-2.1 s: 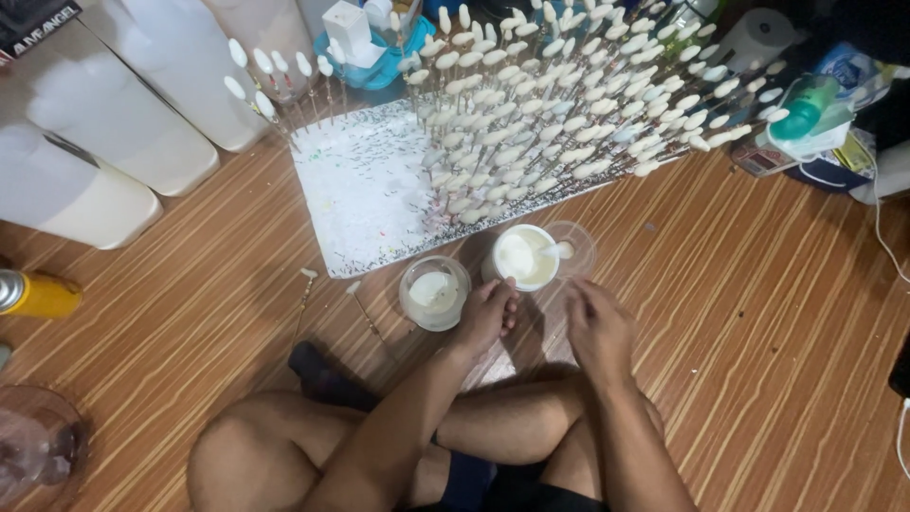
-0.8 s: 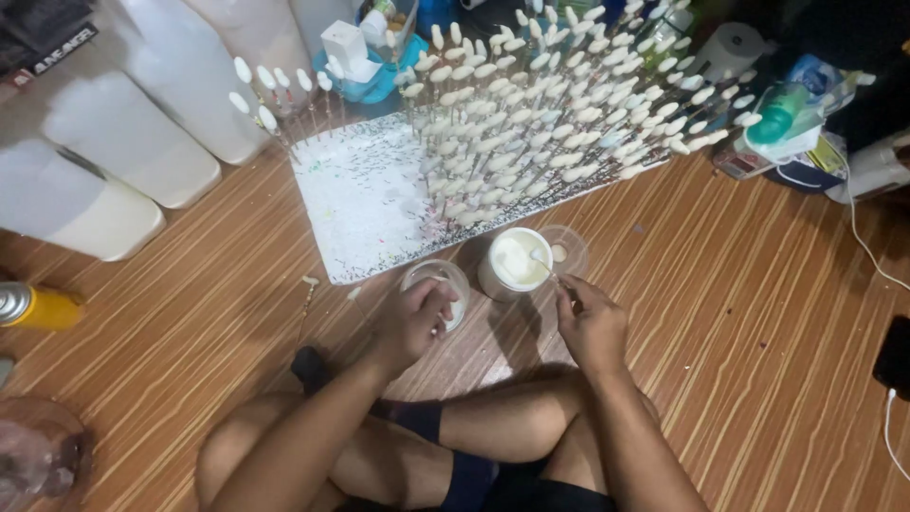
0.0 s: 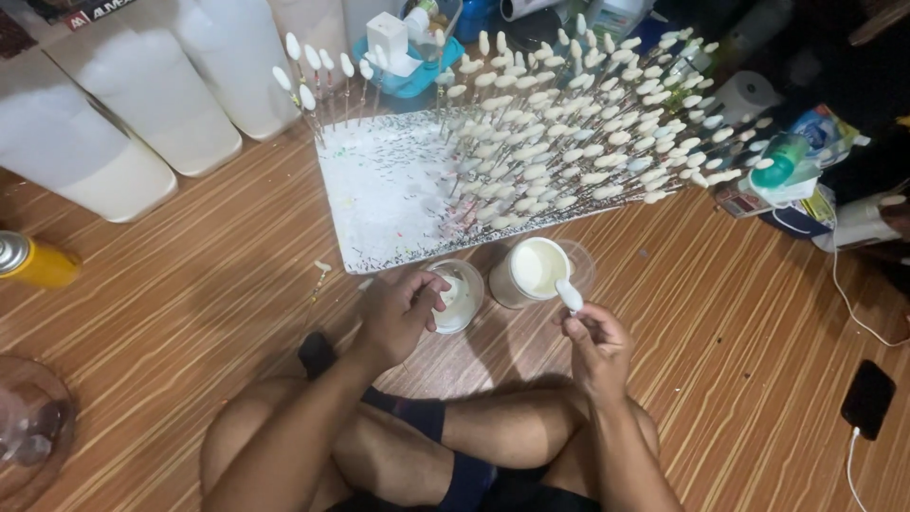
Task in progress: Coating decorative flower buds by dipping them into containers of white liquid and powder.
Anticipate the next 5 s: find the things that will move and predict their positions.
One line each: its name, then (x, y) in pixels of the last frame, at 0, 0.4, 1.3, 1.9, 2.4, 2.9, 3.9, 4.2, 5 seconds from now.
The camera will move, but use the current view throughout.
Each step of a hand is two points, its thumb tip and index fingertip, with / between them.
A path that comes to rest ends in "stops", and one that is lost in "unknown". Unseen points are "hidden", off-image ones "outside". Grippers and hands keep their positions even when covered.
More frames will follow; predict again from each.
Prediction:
white flower bud on thin stem: (570, 299) (562, 290) (585, 344) (565, 342) (448, 303) (446, 307) (449, 305) (449, 303) (486, 294)
left hand: (434, 286)/(445, 291) (435, 284)/(445, 288) (433, 279)/(442, 287) (423, 277)/(433, 281) (419, 276)/(416, 285) (418, 285)/(419, 278) (419, 281)/(420, 274) (413, 279)/(416, 275) (374, 253)/(376, 245)
right hand: (567, 319)/(573, 306) (567, 319)/(561, 303) (567, 350)/(562, 334) (554, 349)/(553, 339) (480, 310)/(471, 308) (473, 315)/(466, 307) (474, 315)/(468, 308) (481, 319)/(472, 309) (510, 319)/(510, 306)

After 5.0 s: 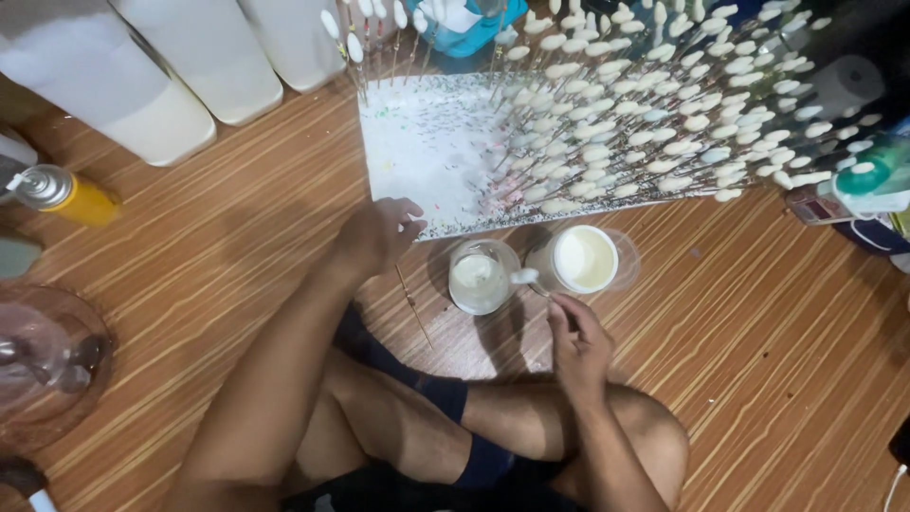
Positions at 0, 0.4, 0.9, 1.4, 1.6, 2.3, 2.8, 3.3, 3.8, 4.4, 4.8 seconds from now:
white flower bud on thin stem: (528, 280) (507, 271) (519, 272) (525, 270) (518, 265) (512, 262) (502, 271) (512, 254) (425, 56) (381, 37) (372, 41)
left hand: (415, 225)/(417, 215) (437, 251)/(444, 238) (430, 249)/(435, 237) (425, 243)/(427, 232) (426, 243)/(426, 232) (425, 236)/(425, 225) (419, 230)/(419, 218) (388, 194)/(384, 184) (387, 170)/(372, 142) stops
right hand: (551, 308)/(552, 295) (532, 294)/(529, 282) (547, 297)/(543, 283) (548, 292)/(547, 279) (536, 293)/(535, 280) (535, 288)/(530, 279) (528, 293)/(526, 285) (536, 292)/(538, 273) (412, 88)/(419, 85) (376, 73)/(385, 71) (374, 76)/(379, 76)

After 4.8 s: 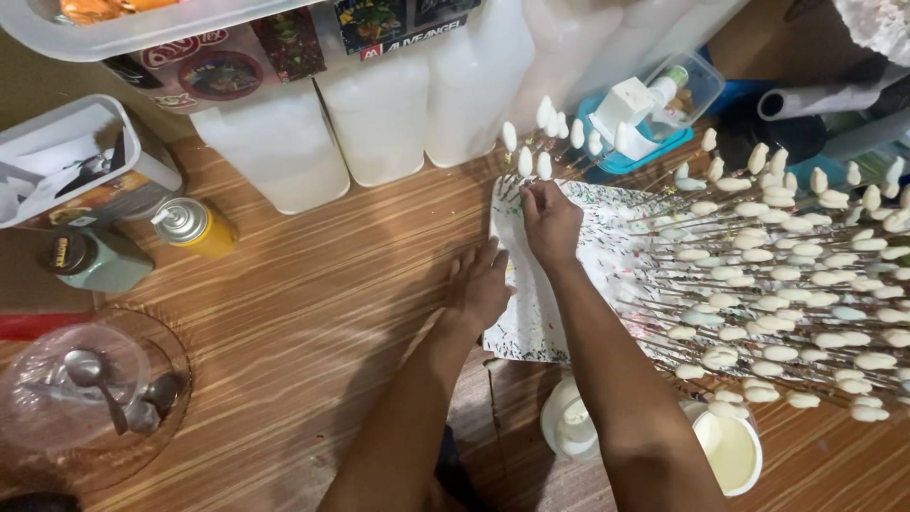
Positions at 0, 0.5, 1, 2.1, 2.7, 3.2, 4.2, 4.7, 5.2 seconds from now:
white flower bud on thin stem: hidden hidden hidden hidden hidden (450, 346) outside outside (759, 485)
left hand: (513, 291)/(502, 256) (512, 291)/(503, 256) (513, 292)/(502, 255) (517, 304)/(518, 273) (463, 351)/(451, 346) (440, 350)/(425, 343) (670, 459)/(655, 438) outside outside/(727, 495)
right hand: (525, 192)/(530, 194) (523, 192)/(529, 191) (522, 192)/(527, 194) (575, 329)/(581, 310) (646, 473)/(650, 458) (584, 440)/(586, 426) outside outside (761, 480)/(745, 484)

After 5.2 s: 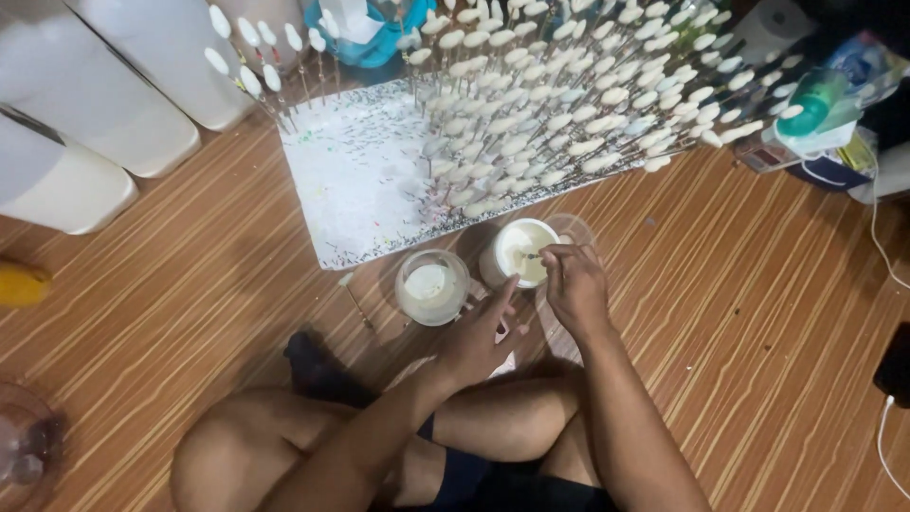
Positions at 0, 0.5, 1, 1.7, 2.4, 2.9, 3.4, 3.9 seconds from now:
white flower bud on thin stem: (529, 256) (527, 258) (528, 258) (529, 255) (535, 257) (541, 260) (572, 241) (546, 257)
left hand: (521, 329)/(513, 277) (521, 331)/(513, 276) (519, 333)/(512, 278) (521, 334)/(513, 277) (536, 275)/(543, 274) (553, 273)/(557, 272) (518, 282)/(527, 300) (518, 282)/(530, 298)
right hand: (547, 256)/(545, 267) (544, 257)/(545, 270) (549, 255)/(548, 267) (550, 256)/(546, 267) (576, 280)/(565, 279) (569, 316)/(568, 299) (579, 280)/(583, 259) (565, 288)/(558, 280)

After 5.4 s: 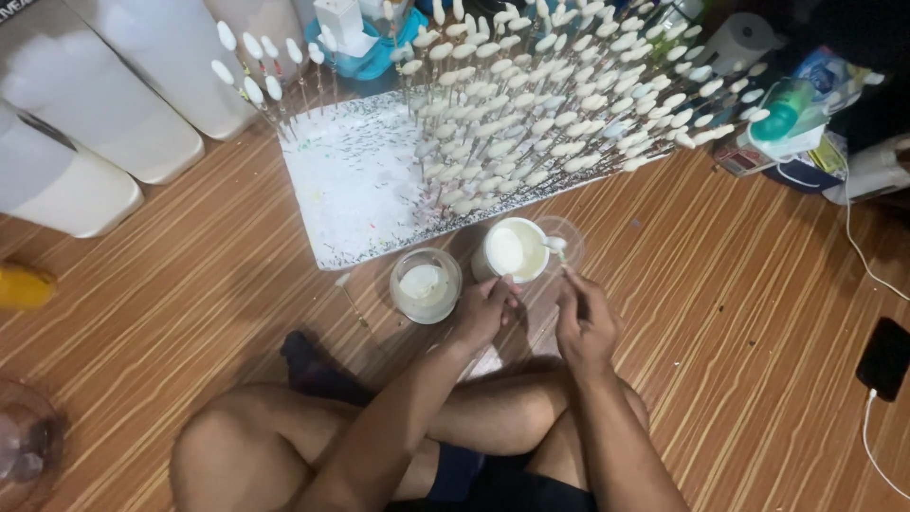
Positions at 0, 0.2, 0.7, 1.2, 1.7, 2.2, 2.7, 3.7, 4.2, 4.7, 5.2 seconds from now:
white flower bud on thin stem: (557, 249) (528, 259) (560, 248) (527, 257) (527, 255) (498, 259) (497, 254) (463, 272) (420, 295) (428, 302) (425, 302)
left hand: (506, 282)/(519, 296) (504, 281)/(519, 293) (502, 281)/(515, 294) (501, 280)/(516, 292) (470, 286)/(482, 301) (398, 287)/(400, 288) (390, 283)/(396, 278) (384, 283)/(389, 281) (378, 291)/(381, 279) (367, 286)/(375, 279) (368, 286)/(374, 285)
right hand: (568, 286)/(565, 273) (551, 291)/(544, 280) (572, 288)/(569, 271) (551, 290)/(541, 276) (550, 290)/(543, 272) (525, 287)/(519, 277) (535, 286)/(522, 279) (483, 302)/(485, 285) (449, 310)/(441, 303) (455, 312)/(455, 309) (449, 315)/(444, 313)

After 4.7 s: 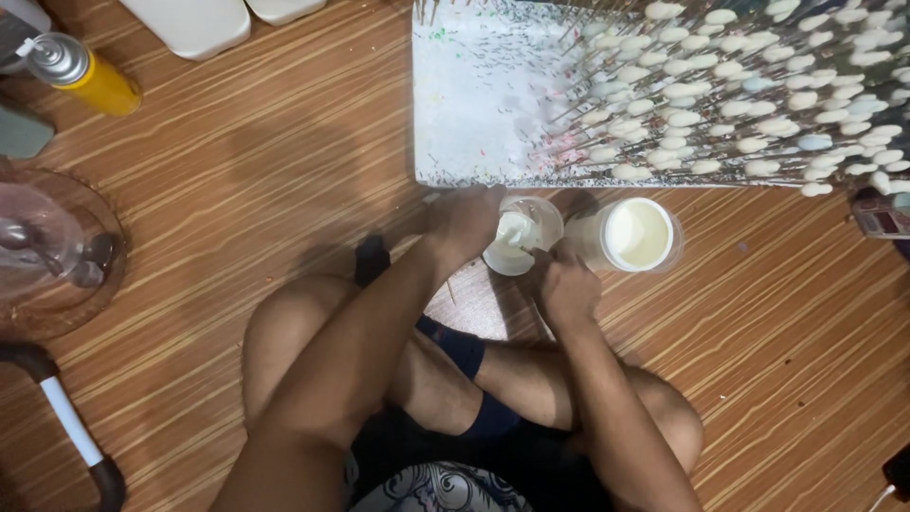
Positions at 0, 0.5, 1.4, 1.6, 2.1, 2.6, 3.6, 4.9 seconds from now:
white flower bud on thin stem: (516, 242) (518, 242) (516, 246) (517, 245) (566, 241) (553, 236) stops
left hand: (491, 207)/(494, 202) (496, 208)/(494, 208) (499, 208)/(491, 212) (500, 206)/(493, 210) (503, 193)/(500, 198) (467, 165)/(479, 147) (416, 134)/(421, 122) (410, 136)/(421, 122)
right hand: (542, 262)/(539, 259) (539, 264)/(532, 259) (538, 264)/(534, 257) (539, 265)/(534, 255) (582, 278)/(579, 258) (568, 269)/(563, 258) stops

